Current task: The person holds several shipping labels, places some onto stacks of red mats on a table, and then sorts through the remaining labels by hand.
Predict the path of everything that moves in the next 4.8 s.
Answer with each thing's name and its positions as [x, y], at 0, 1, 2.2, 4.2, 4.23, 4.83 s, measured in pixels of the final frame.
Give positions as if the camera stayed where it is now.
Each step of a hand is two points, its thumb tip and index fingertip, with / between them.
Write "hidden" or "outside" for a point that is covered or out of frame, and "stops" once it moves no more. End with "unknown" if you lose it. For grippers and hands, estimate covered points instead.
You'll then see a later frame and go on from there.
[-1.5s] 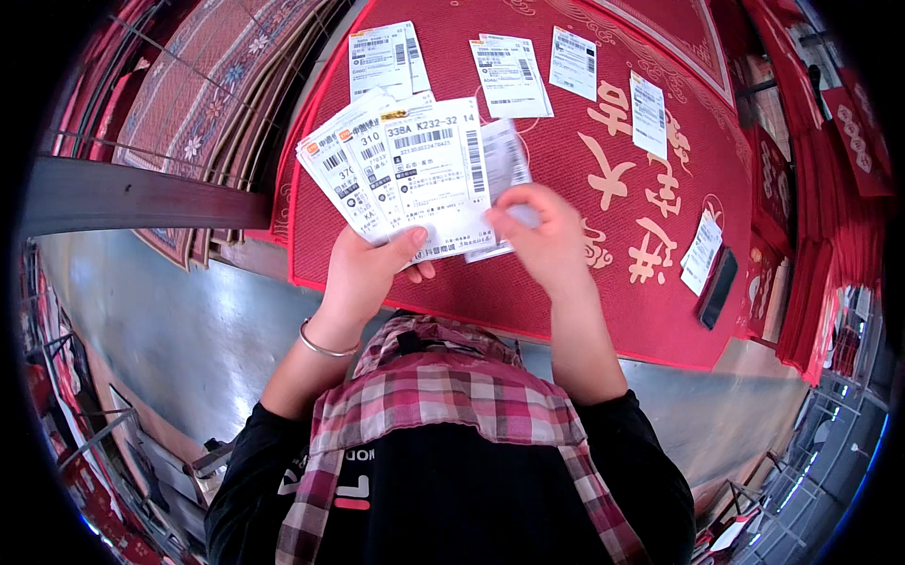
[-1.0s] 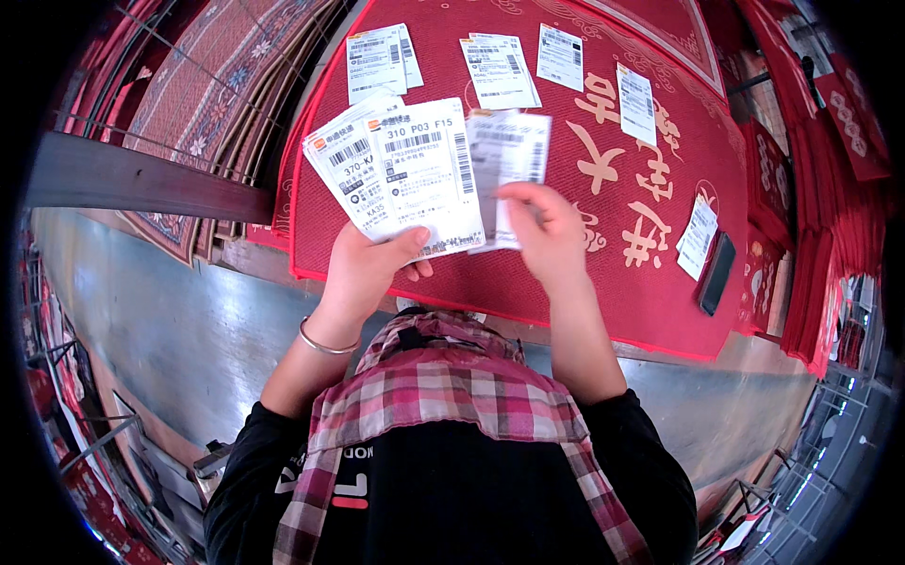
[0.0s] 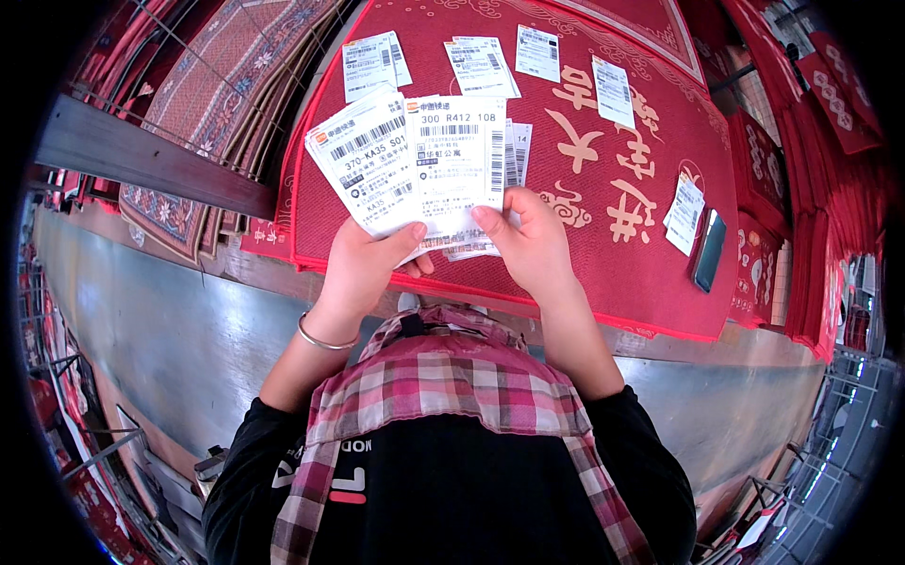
fanned stack of white shipping labels: [389, 169] [390, 167] [400, 171] [373, 149] [373, 150] [376, 163]
small bunch of white shipping labels: [515, 162] [521, 163] [579, 169] [583, 183] stops
shipping label 370-KA35: [368, 167] [371, 163] [475, 176] [472, 63] stops
shipping label 170-103: hidden hidden [389, 164] [484, 115] [480, 118] [452, 122]
left hand: [419, 226]/[425, 214] [424, 224]/[430, 213] [431, 235]/[439, 223] [400, 187]/[409, 182] [400, 188]/[408, 183] [397, 215]/[404, 205]
right hand: [476, 212]/[480, 210] [493, 209]/[499, 205] [575, 197]/[575, 170] [500, 141]/[519, 105] [499, 142]/[518, 105] [446, 177]/[446, 162]

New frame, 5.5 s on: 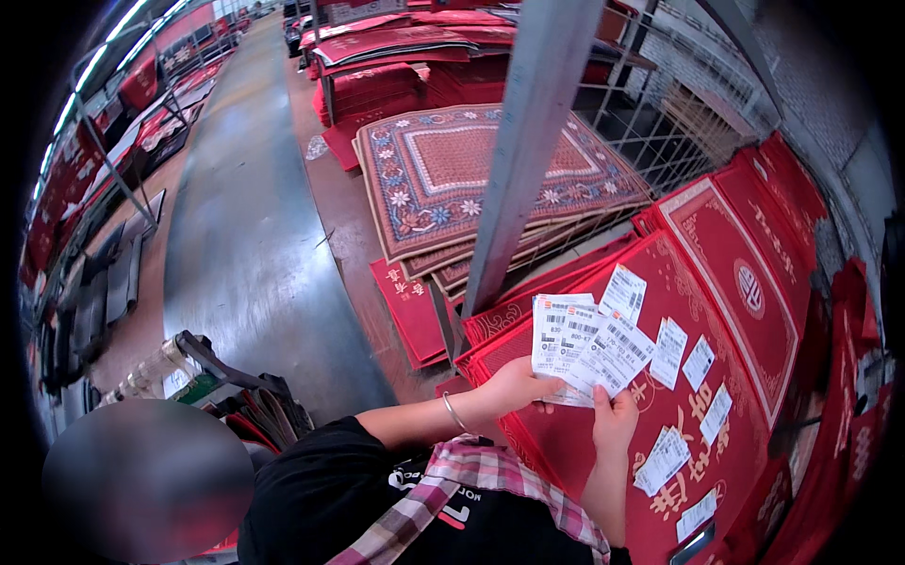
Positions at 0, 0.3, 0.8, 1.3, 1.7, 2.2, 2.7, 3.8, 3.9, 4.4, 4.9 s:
fanned stack of white shipping labels: [568, 343] [566, 343] [560, 348] [542, 365] [546, 346] [548, 343] [547, 355] [540, 335] [539, 333] [559, 322] [570, 342]
shipping label 170-103: [615, 357] [617, 347] [615, 367] [583, 393] [612, 404] [626, 368] [609, 381] [621, 289] stops
shipping label 800-K71: hidden hidden [578, 359] [564, 381] [565, 357] [570, 351] [575, 370] [564, 342] [562, 341] [586, 338] [638, 377]
shipping label 830-587: hidden hidden hidden [522, 342] [527, 326] [531, 327] [527, 337] [519, 316] [515, 313] [544, 308] [573, 346]
left hand: [562, 384]/[568, 381] [559, 386]/[564, 383] [546, 391]/[557, 379] [532, 394]/[536, 393] [535, 373]/[538, 371] [541, 372]/[546, 370] [539, 389]/[543, 386] [536, 363]/[537, 361] [534, 360]/[536, 358] [559, 357]/[560, 356] [565, 379]/[570, 377]
right hand: [597, 389]/[599, 380] [599, 379]/[601, 367] [581, 396]/[590, 389] [561, 414]/[563, 410] [600, 436]/[604, 417] [617, 404]/[622, 387] [573, 414]/[581, 407] [619, 315]/[625, 303] [618, 315]/[625, 307] [583, 364]/[585, 362] [632, 400]/[652, 385]

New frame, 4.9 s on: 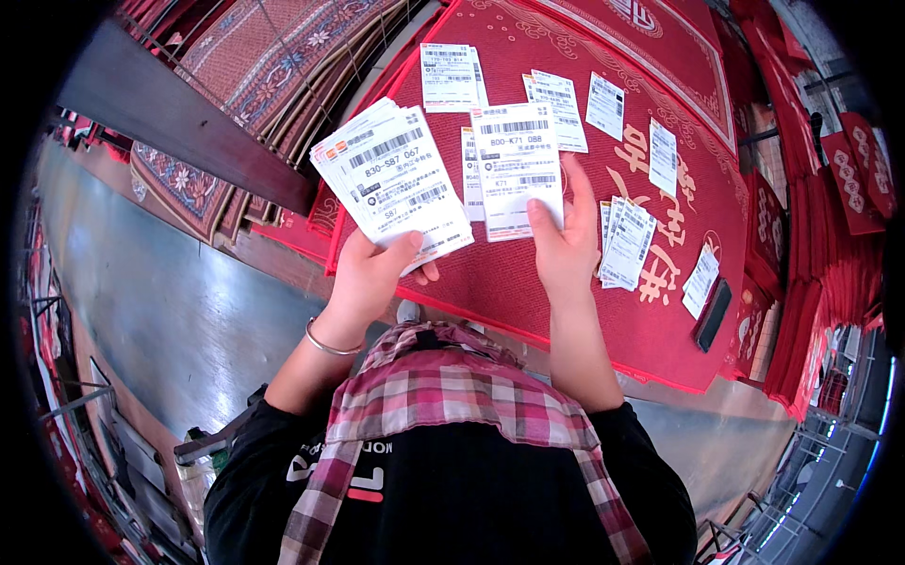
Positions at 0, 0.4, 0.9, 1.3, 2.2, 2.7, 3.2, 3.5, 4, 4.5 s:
fanned stack of white shipping labels: [393, 186] [416, 191] [339, 200] [347, 207] [381, 202] [401, 206] [442, 216] [504, 223] [518, 224] [472, 234]
shipping label 800-K71: [519, 171] [518, 186] [453, 242] [415, 167] hidden hidden [416, 173] stops
shipping label 830-587: [402, 188] [461, 193] [358, 194] [367, 203] [443, 198] [477, 234] [508, 269] [626, 234] stops
shipping label 310-W12: hidden [380, 186] [293, 203] [301, 207] [359, 203] [427, 208] [466, 224] [526, 230] [562, 241] [540, 237]
shipping label 538-S66: hidden hidden hidden hidden hidden [358, 202] [402, 202] [469, 211] [505, 215] [489, 243]
left hand: [417, 233]/[426, 224] [436, 248]/[443, 234] [355, 238]/[360, 228] [359, 246]/[364, 237] [407, 256]/[411, 241] [415, 261]/[421, 245] [436, 263]/[442, 254] [495, 267]/[501, 262] [531, 276]/[535, 270] [482, 291]/[487, 283]
right hand: [530, 204]/[548, 169] [477, 241]/[480, 229] [480, 267]/[464, 244] [429, 205]/[431, 187] [461, 227]/[471, 201] [440, 262]/[449, 248] [513, 290]/[506, 278] [628, 262]/[632, 249] [563, 272]/[564, 258] [515, 291]/[522, 279]

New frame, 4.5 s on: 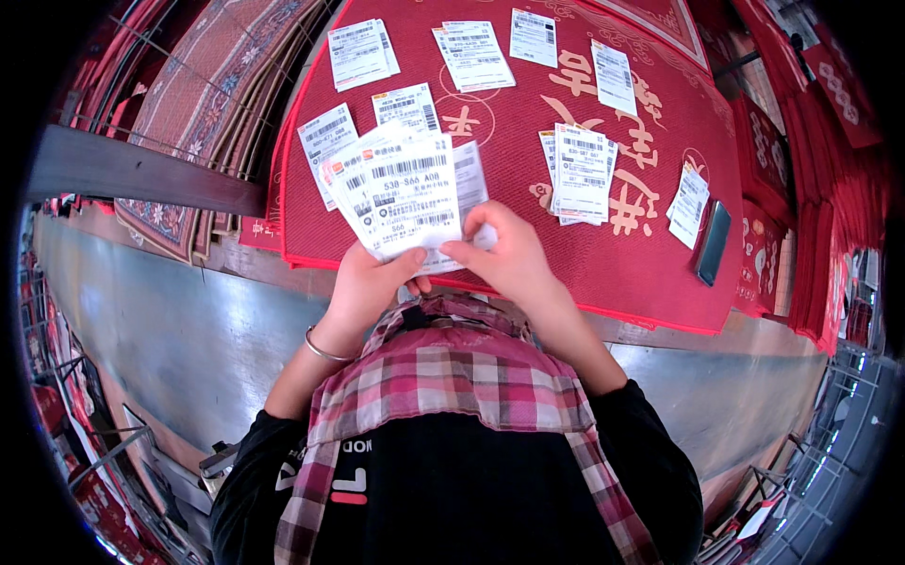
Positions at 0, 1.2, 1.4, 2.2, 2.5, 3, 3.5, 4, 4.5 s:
fanned stack of white shipping labels: [396, 195] [276, 233] [282, 231] [291, 234] [290, 229] [292, 220] [278, 225] [287, 188] [286, 159]
shipping label 310-W12: [471, 184] [507, 146] [512, 147] [517, 147] [525, 145] [507, 149] [495, 113] [372, 52] [359, 54]
shipping label 538-S66: [416, 201] [291, 225] [300, 224] [308, 228] [307, 222] [307, 214] [293, 219] [304, 182] [312, 147]
shipping label 130-K10: hidden [239, 248] [246, 245] [255, 244] [255, 235] [255, 226] [241, 233] [251, 202] [260, 172]
left hand: [416, 250]/[423, 242] [291, 261]/[294, 251] [296, 259]/[305, 253] [302, 261]/[311, 256] [303, 257]/[311, 251] [302, 246]/[310, 243] [289, 250]/[295, 244] [298, 221]/[309, 217] [302, 192]/[313, 185]
right hand: [453, 245]/[463, 232] [523, 175]/[521, 153] [526, 184]/[530, 155] [527, 190]/[540, 154] [542, 187]/[550, 164] [526, 206]/[522, 186] [518, 166]/[519, 147] [403, 69]/[400, 58] [372, 101]/[374, 106]

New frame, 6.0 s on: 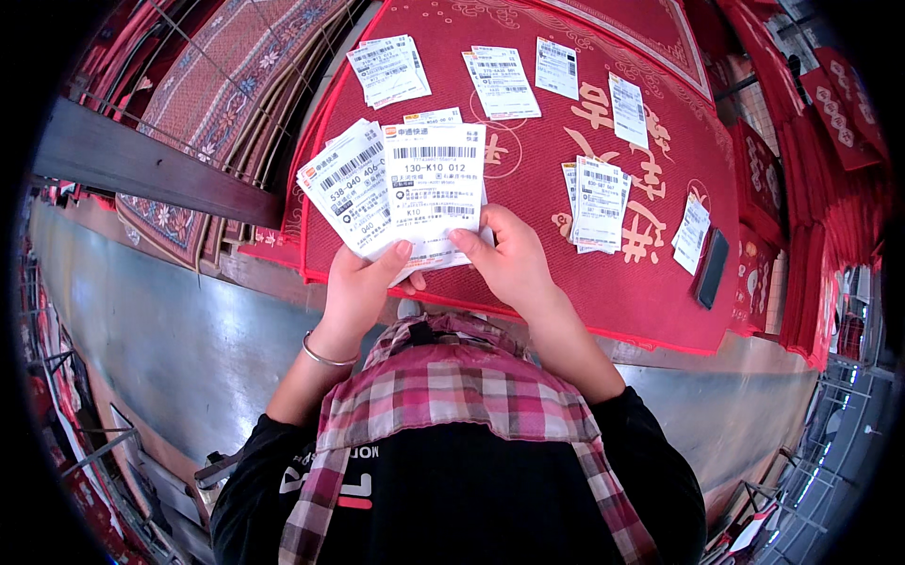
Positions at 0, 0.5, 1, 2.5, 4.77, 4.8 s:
fanned stack of white shipping labels: [396, 191] [363, 185] [418, 192] [515, 182] [580, 239] [583, 239]
shipping label 538-S66: hidden [495, 228] [569, 230] hidden hidden hidden
shipping label 130-K10: [434, 191] [389, 183] [442, 196] [555, 190] hidden hidden
shipping label 538-Q40: [353, 186] [318, 189] [372, 190] [481, 169] [633, 249] [633, 244]
left hand: [404, 245]/[412, 231] [369, 231]/[374, 220] [420, 241]/[427, 232] [519, 234]/[526, 229] [585, 300]/[584, 290] [587, 299]/[586, 290]
right hand: [453, 236]/[461, 230] [516, 266]/[503, 240] [588, 271]/[580, 252] [567, 221]/[559, 201] [613, 291]/[616, 283] [606, 289]/[609, 284]

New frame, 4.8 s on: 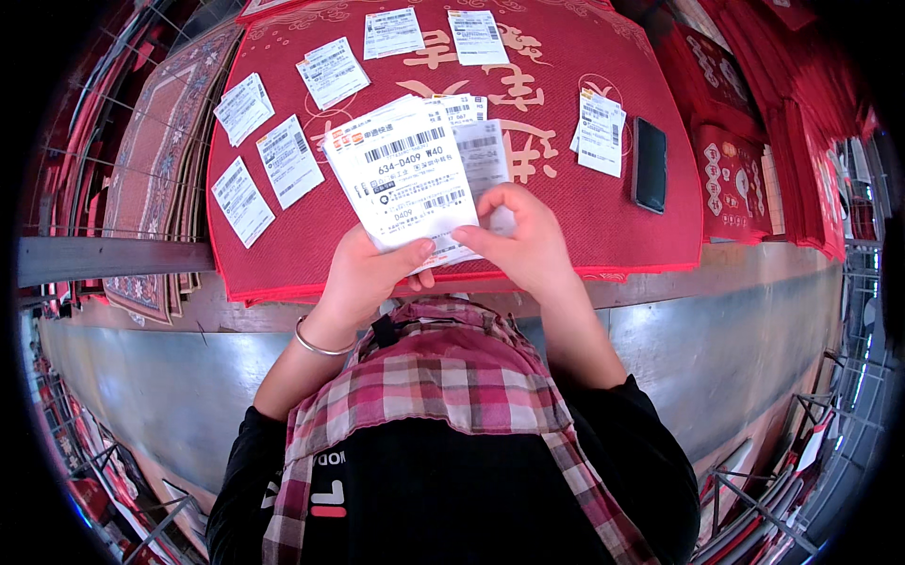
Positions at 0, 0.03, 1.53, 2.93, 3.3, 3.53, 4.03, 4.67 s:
fanned stack of white shipping labels: [403, 179] [408, 178] [414, 163] [332, 207] [280, 249] [280, 237] [283, 176] [300, 184]
shipping label 523-P08: hidden hidden [461, 157] [375, 192] [332, 257] [314, 223] [374, 129] hidden
left hand: [425, 241]/[430, 231] [427, 239]/[433, 230] [417, 215]/[427, 211] [347, 253]/[356, 238] [307, 265]/[321, 254] [304, 252]/[316, 243] [298, 215]/[312, 210] [304, 218]/[315, 213]
right hand: [475, 221]/[480, 212] [468, 223]/[473, 216] [472, 196]/[462, 192] [371, 226]/[368, 204] [339, 255]/[334, 239] [339, 241]/[338, 226] [378, 142]/[406, 101] [342, 195]/[349, 194]

